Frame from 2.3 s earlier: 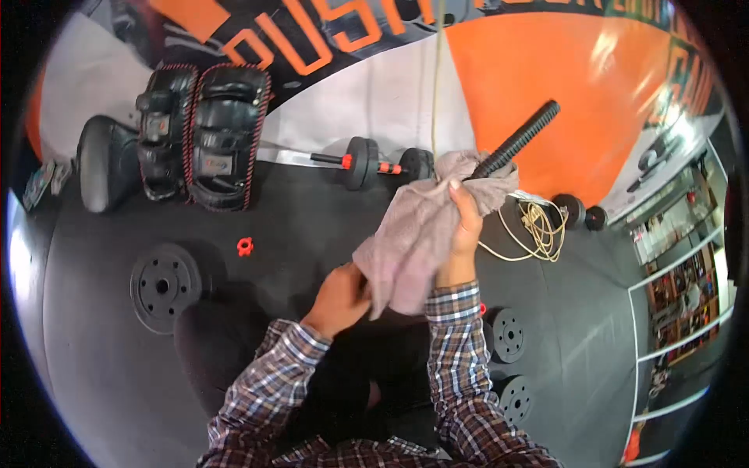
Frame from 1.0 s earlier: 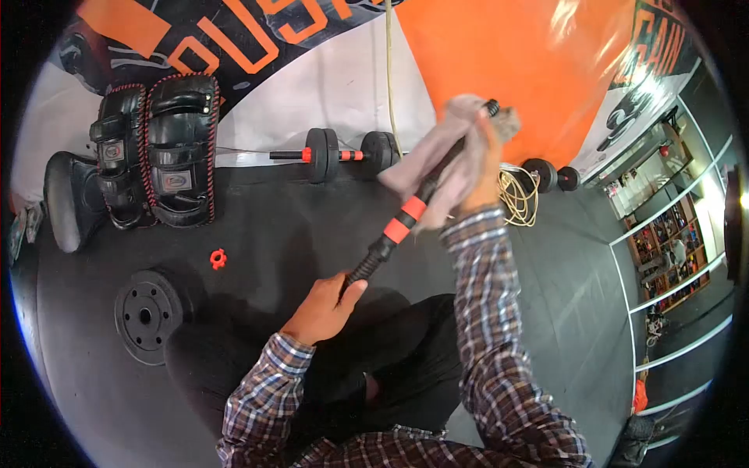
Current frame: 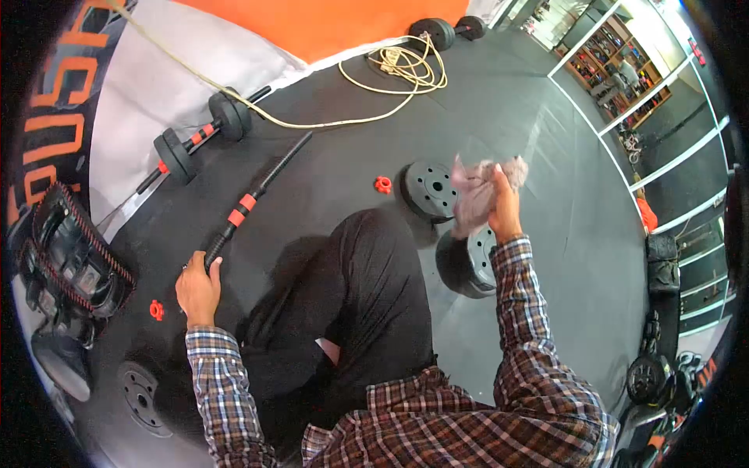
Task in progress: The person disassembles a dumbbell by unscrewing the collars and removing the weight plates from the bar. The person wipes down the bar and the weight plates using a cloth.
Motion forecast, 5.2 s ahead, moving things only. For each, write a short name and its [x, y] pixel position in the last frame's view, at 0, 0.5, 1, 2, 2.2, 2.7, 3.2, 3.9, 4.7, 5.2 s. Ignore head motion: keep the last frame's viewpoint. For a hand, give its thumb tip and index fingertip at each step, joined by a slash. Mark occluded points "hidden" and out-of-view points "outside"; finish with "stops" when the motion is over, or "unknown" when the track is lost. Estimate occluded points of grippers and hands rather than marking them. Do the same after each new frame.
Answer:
black dumbbell bar with orange bands: [242, 211] [229, 213] [224, 216] stops
pinkish-grey cloth: [480, 191] [440, 180] [418, 174] [414, 176] [425, 193] [426, 180] [420, 217] [458, 327] stops
black weight plate: [433, 188] [433, 188] [433, 188] [433, 188] [433, 188] [422, 196] [399, 222] [406, 254] hidden hidden
left hand: [215, 261]/[202, 257] [194, 247]/[189, 234] [195, 242]/[182, 225] [237, 255]/[223, 228] [236, 257]/[225, 230] [234, 255]/[222, 229] [254, 242]/[240, 212] [270, 225]/[264, 202] [295, 249]/[303, 249] [275, 248]/[279, 244]
right hand: [497, 168]/[487, 164] [437, 179]/[454, 173] [408, 176]/[428, 160] [403, 187]/[418, 166] [422, 199]/[438, 180] [430, 173]/[439, 165] [415, 221]/[436, 218] [441, 274]/[450, 259] [397, 241]/[408, 242] [389, 224]/[386, 217]

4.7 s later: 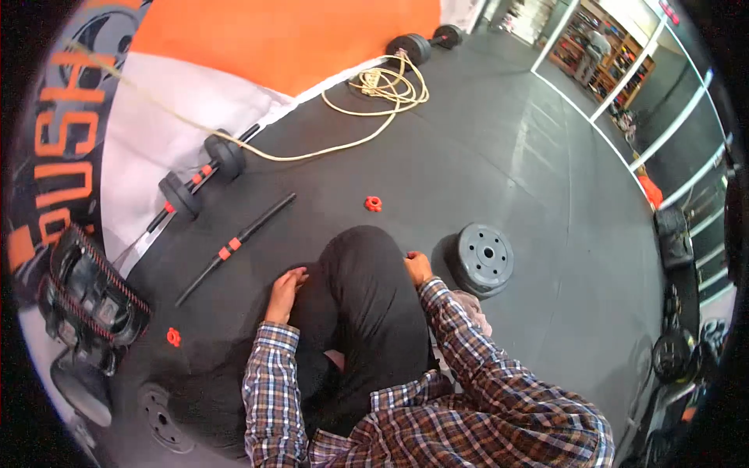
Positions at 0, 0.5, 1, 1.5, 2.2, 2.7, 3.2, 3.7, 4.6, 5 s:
pinkish-grey cloth: [470, 312] [470, 312] [470, 312] [470, 312] [454, 317] [207, 301] [103, 341] [98, 387] [122, 400] [124, 402]
black weight plate: hidden hidden [388, 152] [209, 290] hidden hidden [185, 320] [165, 309] [169, 311] [172, 312]
left hand: [296, 271]/[305, 270] [278, 272]/[282, 268] [276, 257]/[280, 225] [182, 322]/[184, 284] unknown
right hand: [393, 254]/[406, 255] [381, 240]/[378, 234] [443, 135]/[441, 123] [244, 248]/[234, 227] [439, 319]/[443, 296] [295, 231]/[277, 198] [151, 310]/[116, 269] [173, 338]/[129, 314] [165, 308]/[139, 306] [176, 320]/[157, 324]

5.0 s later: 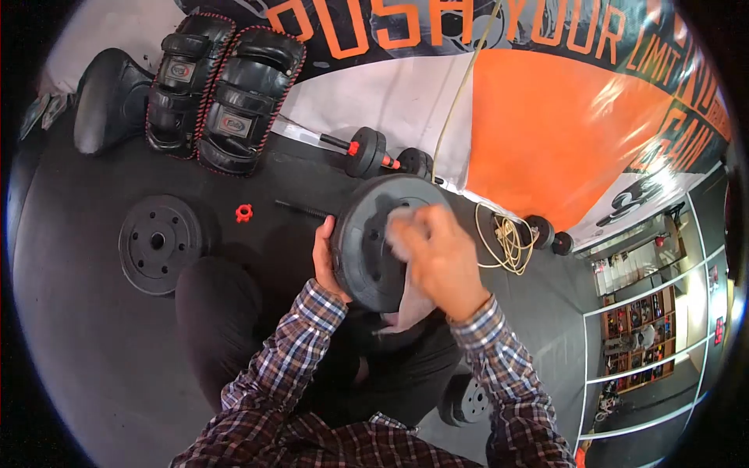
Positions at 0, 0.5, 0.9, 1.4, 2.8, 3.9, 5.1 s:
pinkish-grey cloth: [411, 275] [417, 265] [384, 264] [417, 290] [398, 271] [346, 258] [428, 306]
black weight plate: [386, 241] [388, 243] [399, 220] [387, 235] [340, 251] [354, 309] [409, 250]
left hand: [324, 217]/[371, 211] [328, 216]/[379, 213] [312, 214]/[364, 203] [300, 215]/[363, 201] [338, 237]/[374, 234] [343, 231]/[372, 224] [362, 223]/[378, 216]
right hand: [405, 257]/[388, 238] [430, 222]/[426, 195] [330, 274]/[321, 242] [447, 231]/[441, 222] [393, 263]/[387, 223] [339, 260]/[331, 215] [451, 273]/[445, 258]

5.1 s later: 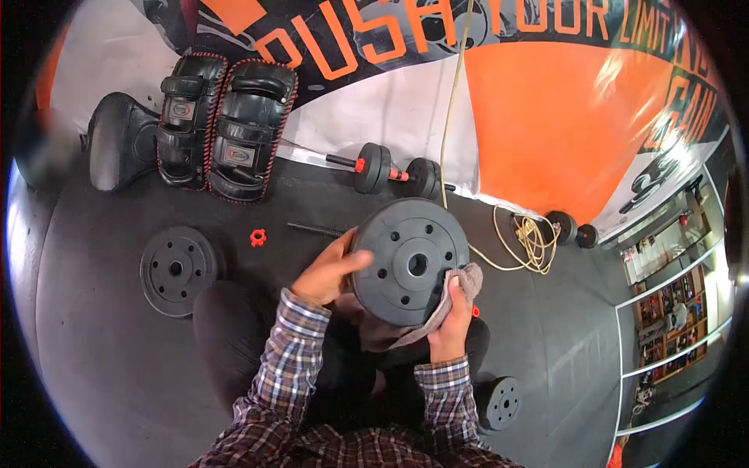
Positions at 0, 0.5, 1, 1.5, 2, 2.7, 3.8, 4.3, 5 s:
pinkish-grey cloth: [431, 316] [484, 256] [382, 219] [402, 318] [478, 288] [397, 326] [444, 300] [453, 260] [466, 268]
black weight plate: [411, 262] [413, 257] [394, 272] [406, 233] [392, 248] [430, 261] [378, 220] [382, 241] [387, 241]
left hand: [355, 240]/[377, 231] [387, 265]/[380, 229] [385, 264]/[373, 231] [344, 238]/[358, 220] [330, 238]/[352, 219] [404, 304]/[372, 242] [322, 237]/[362, 217] [326, 230]/[357, 218] [325, 229]/[350, 215]
right hand: [457, 281]/[451, 267] [466, 230]/[465, 202] [372, 250]/[384, 196] [403, 295]/[400, 277] [429, 289]/[449, 260] [469, 298]/[439, 260] [393, 285]/[427, 268] [409, 259]/[439, 215] [430, 265]/[463, 213]

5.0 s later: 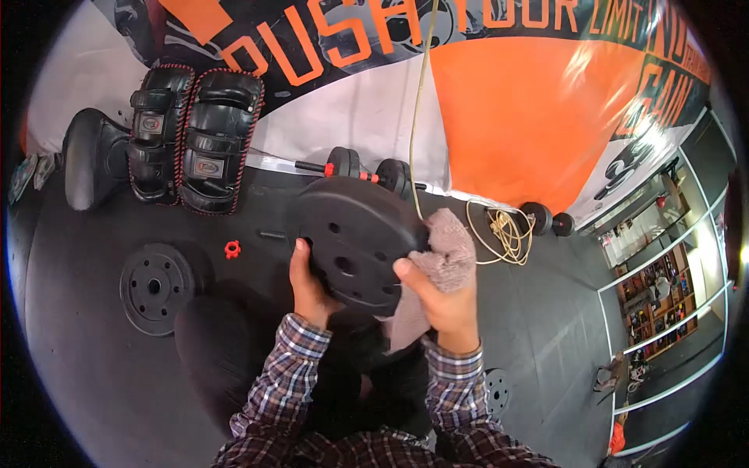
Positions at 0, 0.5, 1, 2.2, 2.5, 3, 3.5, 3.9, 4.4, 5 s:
black dumbbell bar with orange bands: [275, 235] [275, 235] [275, 235] [275, 235] [275, 235] [384, 251] [334, 232] [369, 252] [383, 254] [404, 272]
pinkish-grey cloth: [435, 269] [431, 325] [465, 377] [461, 381] stops
black weight plate: [357, 246] [293, 230] [292, 239] [388, 262] [455, 277] [450, 278] [442, 276] [431, 277] [419, 279] [406, 277]
left hand: [295, 237]/[320, 221] [282, 247]/[302, 225] [291, 243]/[315, 232] [348, 230]/[354, 232] [335, 258]/[341, 233] [335, 247]/[344, 234] [312, 240]/[320, 218] [333, 255]/[338, 234] [348, 255]/[354, 233] [373, 277]/[371, 262]
right hand: [400, 267]/[430, 213] [448, 294]/[451, 282] [469, 365]/[473, 363] [446, 301]/[434, 285] [483, 306]/[476, 291] [473, 298]/[468, 286] [462, 291]/[462, 282] [450, 293]/[449, 286] [439, 293]/[438, 284] [419, 285]/[424, 272]

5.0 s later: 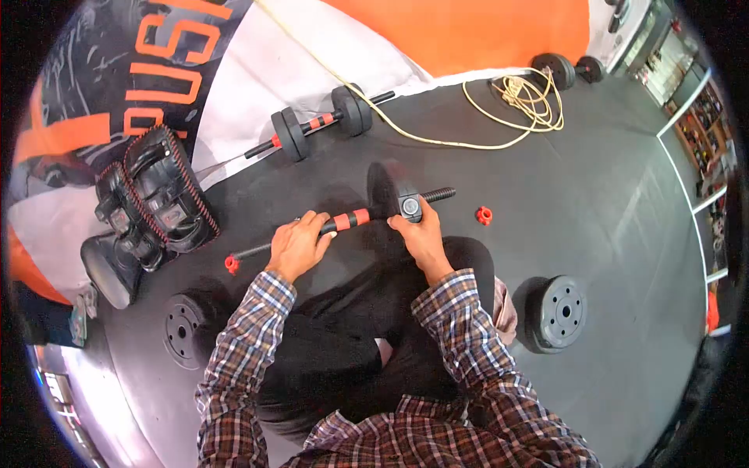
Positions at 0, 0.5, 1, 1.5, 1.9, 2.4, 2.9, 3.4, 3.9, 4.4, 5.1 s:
black dumbbell bar with orange bands: [351, 219] [338, 212] [341, 215] [328, 223] stops
black weight plate: [393, 208] [377, 195] [371, 195] [363, 202] [363, 203] [360, 209] stops
black weight plate: [185, 331] [185, 331] [185, 331] [185, 331] [185, 332] [186, 330] [187, 335] [192, 328] [200, 374] [215, 384] [157, 372]
left hand: [332, 235]/[325, 219] [319, 229]/[313, 216] [323, 237]/[310, 217] [168, 295]/[162, 291] [180, 355]/[179, 357] [181, 351]/[185, 351] [174, 355]/[180, 356] [180, 356]/[182, 356] [196, 404]/[194, 397] [219, 410]/[217, 398] [164, 423]/[152, 390]
right hand: [392, 219]/[401, 199] [360, 199]/[376, 176] [343, 192]/[365, 184] [336, 209]/[362, 180] [333, 213]/[358, 189] [346, 197]/[355, 175] [224, 289]/[221, 283] [185, 321]/[184, 289] [188, 365]/[185, 335] [188, 354]/[181, 336] [176, 388]/[154, 331]

